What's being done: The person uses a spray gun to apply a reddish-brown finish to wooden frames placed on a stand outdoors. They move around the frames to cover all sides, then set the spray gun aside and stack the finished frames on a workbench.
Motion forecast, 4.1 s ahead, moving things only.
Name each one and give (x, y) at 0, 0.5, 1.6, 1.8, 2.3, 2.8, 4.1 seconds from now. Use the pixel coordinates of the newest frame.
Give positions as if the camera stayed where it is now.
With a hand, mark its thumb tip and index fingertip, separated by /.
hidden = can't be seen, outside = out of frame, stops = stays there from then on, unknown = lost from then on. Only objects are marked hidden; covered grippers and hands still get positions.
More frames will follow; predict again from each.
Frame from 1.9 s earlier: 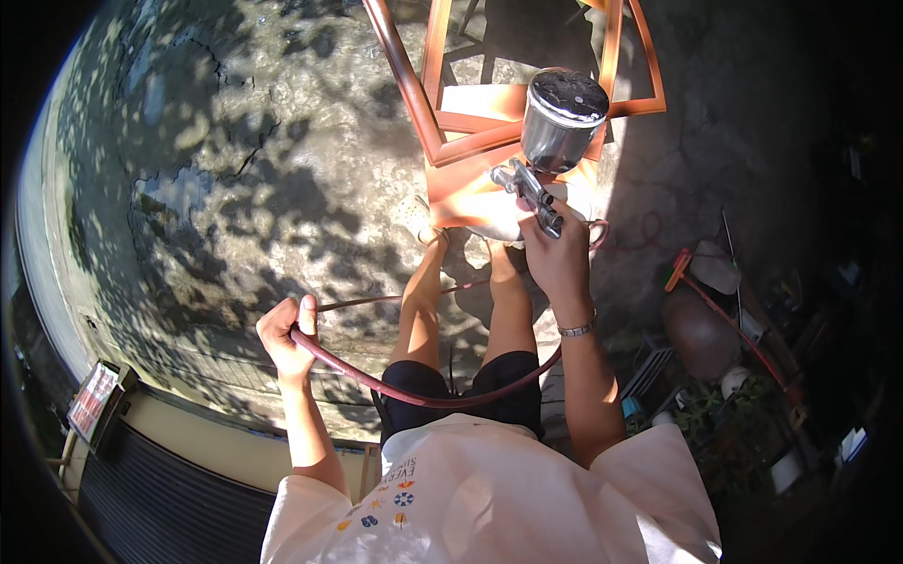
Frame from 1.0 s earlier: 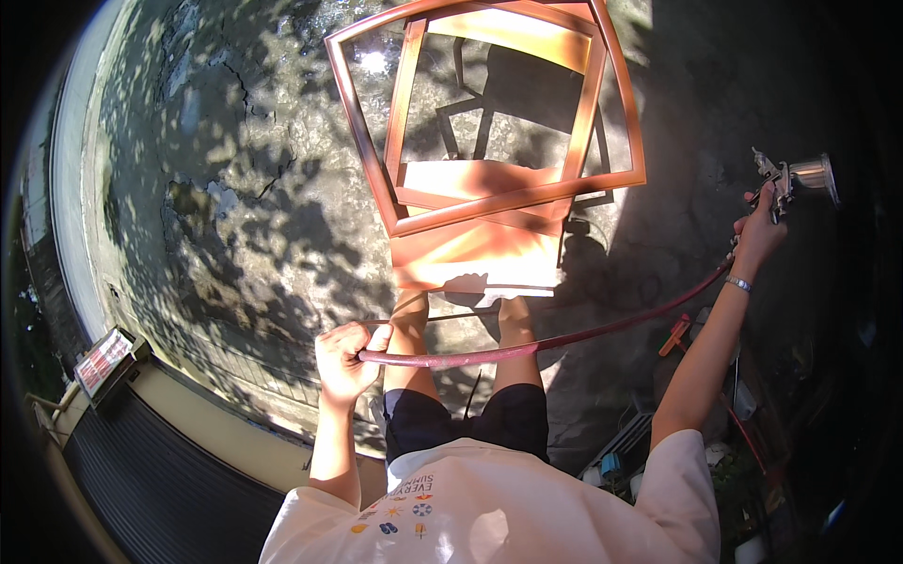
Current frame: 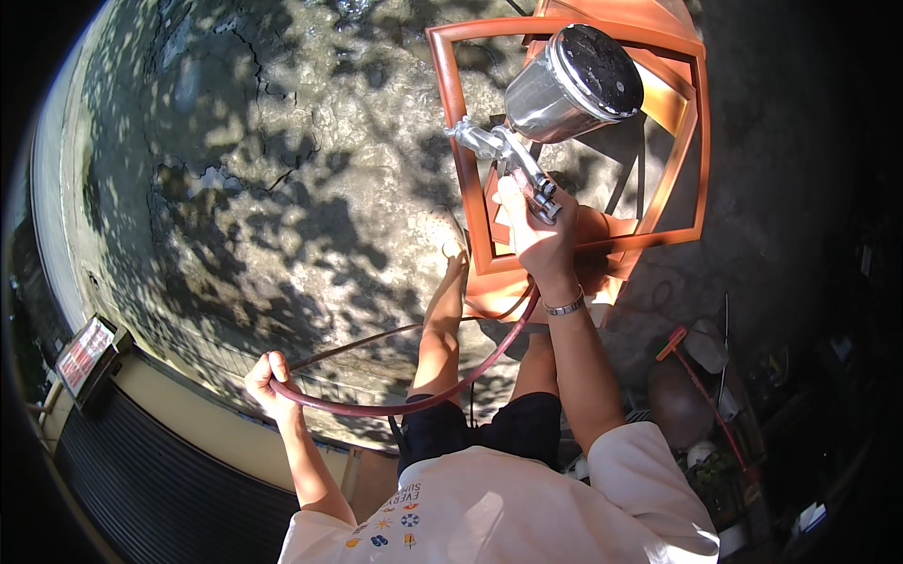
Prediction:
metal spray gun with paint cup: (519, 134) (717, 111) (540, 135) (540, 103) (767, 102) (752, 72) (491, 479)
red air hose: (420, 405) (554, 317) (457, 399) (461, 401) (592, 317) (588, 339) (403, 357)
left hand: (271, 352)/(278, 379) (391, 343)/(363, 380) (305, 340)/(305, 374) (306, 342)/(307, 375) (433, 332)/(397, 363) (413, 328)/(384, 360) (349, 321)/(344, 315)
right hand: (510, 186)/(513, 188) (693, 123)/(682, 130) (529, 177)/(534, 180) (530, 147)/(537, 145) (751, 105)/(742, 122) (738, 83)/(731, 106) (459, 500)/(484, 482)

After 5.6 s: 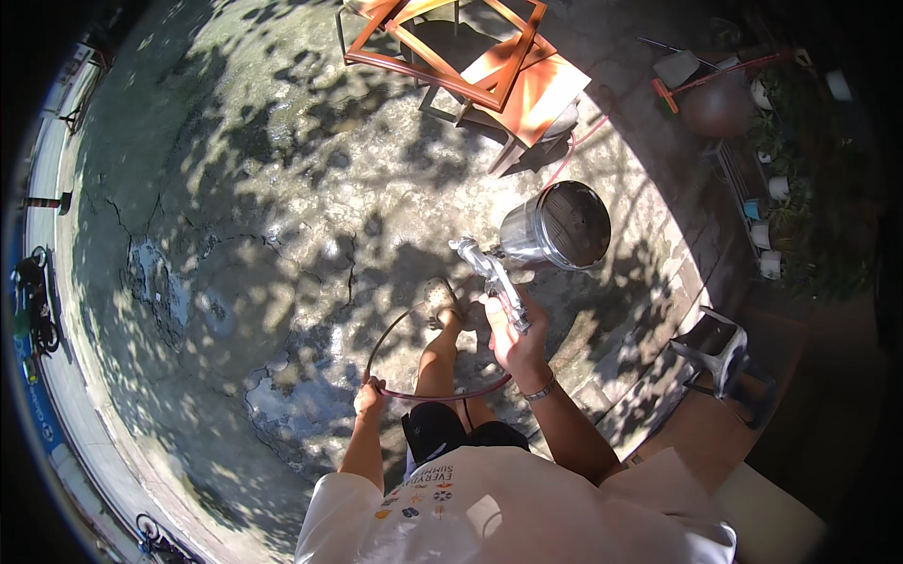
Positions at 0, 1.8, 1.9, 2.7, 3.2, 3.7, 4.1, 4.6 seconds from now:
metal spray gun with paint cup: (506, 261) (454, 156) (444, 149) (374, 111) (507, 154) (505, 160) (372, 114) (337, 85)
red air hose: (446, 398) (323, 246) (318, 245) (268, 202) (353, 207) (346, 210) (269, 187) (250, 171)
left hand: (389, 380)/(387, 383) (271, 214)/(272, 211) (267, 211)/(268, 208) (252, 162)/(256, 155) (303, 164)/(299, 161) (299, 162)/(298, 159) (261, 141)/(269, 137) (257, 132)/(265, 130)
right hand: (498, 300)/(498, 293) (429, 157)/(426, 168) (418, 152)/(416, 164) (344, 118)/(344, 132) (483, 153)/(476, 161) (483, 158)/(477, 164) (343, 116)/(342, 126) (310, 91)/(314, 99)

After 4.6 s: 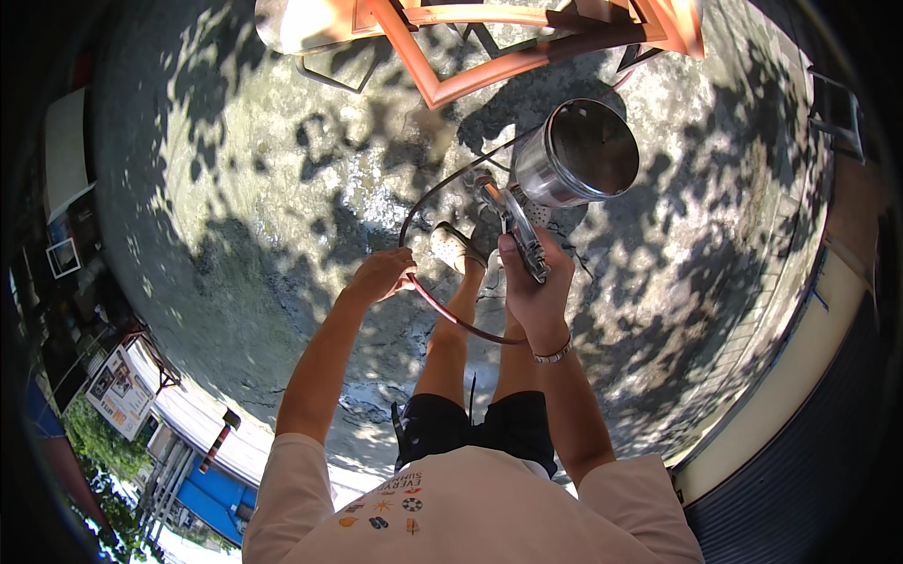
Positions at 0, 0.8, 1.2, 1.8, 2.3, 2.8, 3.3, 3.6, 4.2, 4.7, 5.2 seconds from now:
metal spray gun with paint cup: (521, 193) (799, 125) (650, 162) (577, 143) (808, 82) (678, 66) (421, 139) (621, 50) (798, 112) (538, 199) (680, 121)
red air hose: (457, 321) (638, 253) (529, 319) (497, 327) (662, 242) (579, 303) (464, 314) (542, 311) (620, 247) (444, 309) (532, 305)
left hand: (405, 280)/(411, 270) (532, 253)/(525, 249) (450, 280)/(449, 266) (434, 277)/(436, 266) (551, 239)/(543, 234) (490, 273)/(487, 261) (436, 275)/(444, 267) (461, 270)/(462, 259) (504, 241)/(496, 235) (415, 262)/(413, 256) (458, 278)/(455, 271)
right hand: (504, 241)/(515, 240) (778, 131)/(767, 137) (627, 201)/(623, 212) (553, 191)/(562, 211) (788, 82)/(781, 100) (669, 97)/(669, 124) (407, 195)/(437, 200) (602, 82)/(614, 110) (775, 105)/(762, 120) (522, 242)/(531, 242) (662, 145)/(658, 162)

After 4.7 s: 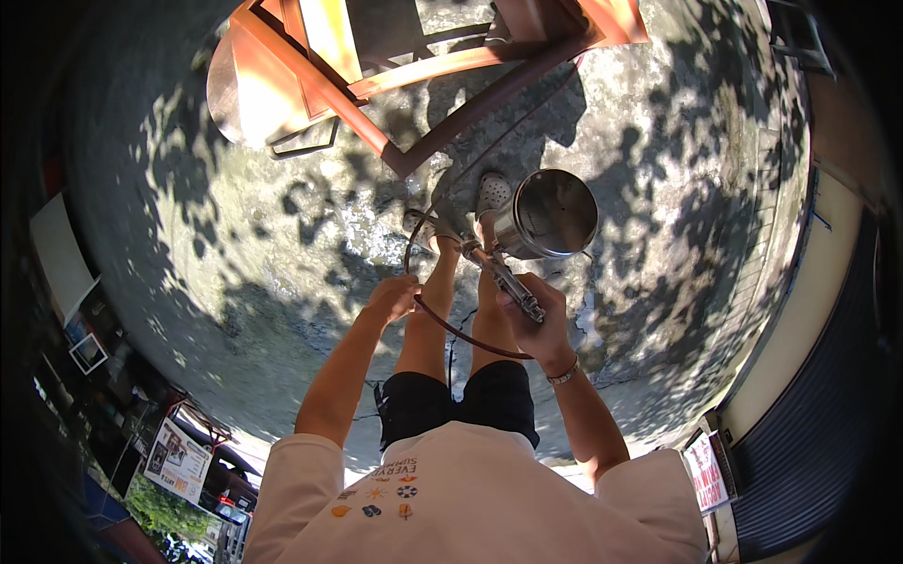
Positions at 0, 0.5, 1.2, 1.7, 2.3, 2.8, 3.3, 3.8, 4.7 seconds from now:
metal spray gun with paint cup: (506, 254) (624, 139) hidden outside outside hidden outside outside outside
red air hose: (459, 334) (532, 314) (619, 182) (537, 167) (549, 144) (592, 95) (563, 165) (580, 119) (588, 95)
left hand: (424, 301)/(421, 295) (463, 307)/(459, 302) (525, 279)/(519, 276) (513, 300)/(514, 299) (540, 272)/(541, 276) (571, 232)/(567, 238) (563, 283)/(562, 282) (555, 266)/(555, 263) (567, 256)/(566, 257)
right hand: (500, 295)/(509, 290) (608, 171)/(609, 183) unknown

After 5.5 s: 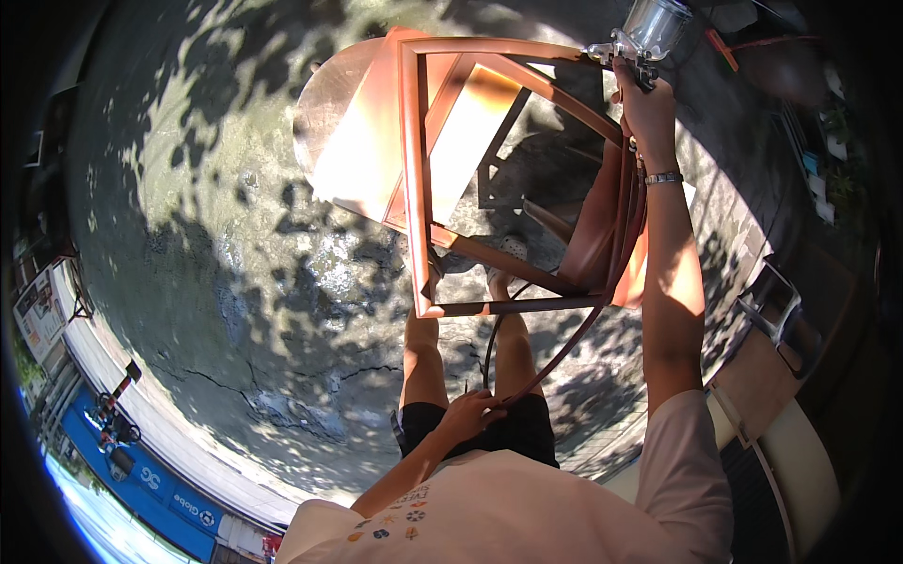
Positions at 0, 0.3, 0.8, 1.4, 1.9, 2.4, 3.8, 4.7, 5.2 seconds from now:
metal spray gun with paint cup: (631, 47) (735, 129) (585, 110) (691, 290) (752, 486) (792, 455) hidden hidden hidden
red air hose: (590, 319) (615, 313) (525, 335) (548, 385) (588, 421) (631, 388) (744, 81) outside outside
left hand: (502, 413)/(500, 406) (513, 412)/(510, 405) (477, 426)/(477, 422) (467, 415)/(462, 410) (519, 380)/(512, 375) (563, 354)/(551, 346) (698, 140)/(692, 154) outside outside
right hand: (615, 59)/(619, 92) (714, 131)/(708, 151) (561, 135)/(552, 145) (657, 343)/(638, 338) (731, 496)/(727, 488) (778, 464)/(774, 459) unknown

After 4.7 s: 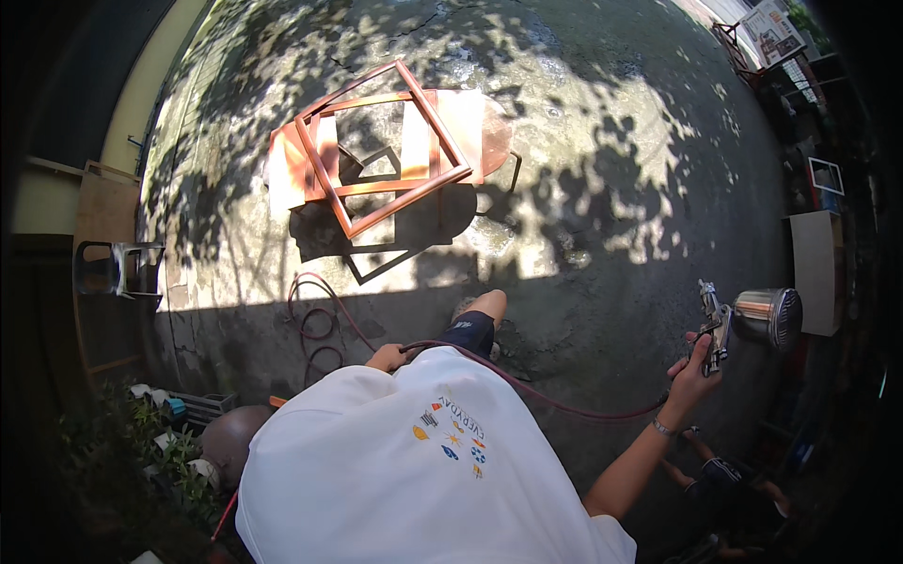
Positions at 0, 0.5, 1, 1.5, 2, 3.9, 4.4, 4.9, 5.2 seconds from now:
metal spray gun with paint cup: (731, 317) (655, 75) outside (442, 13) (488, 83) (485, 84) (525, 112) (511, 10) outside
red air hose: (525, 386) (603, 276) (574, 153) (543, 129) (585, 182) (600, 178) (650, 213) (611, 121) (620, 103)
left hand: (410, 350)/(400, 352) (482, 291)/(473, 304) (532, 246)/(535, 264) (522, 196)/(528, 214) (533, 251)/(539, 268) (557, 237)/(565, 257) (615, 273)/(626, 287) (642, 206)/(649, 204) (672, 176)/(678, 173)
right hand: (705, 332)/(695, 329) (655, 93)/(652, 105) (504, 5)/(508, 13) (450, 22)/(452, 26) (504, 91)/(506, 91) (502, 93)/(504, 93) (548, 111)/(539, 110) (531, 17)/(532, 21) outside/(541, 0)

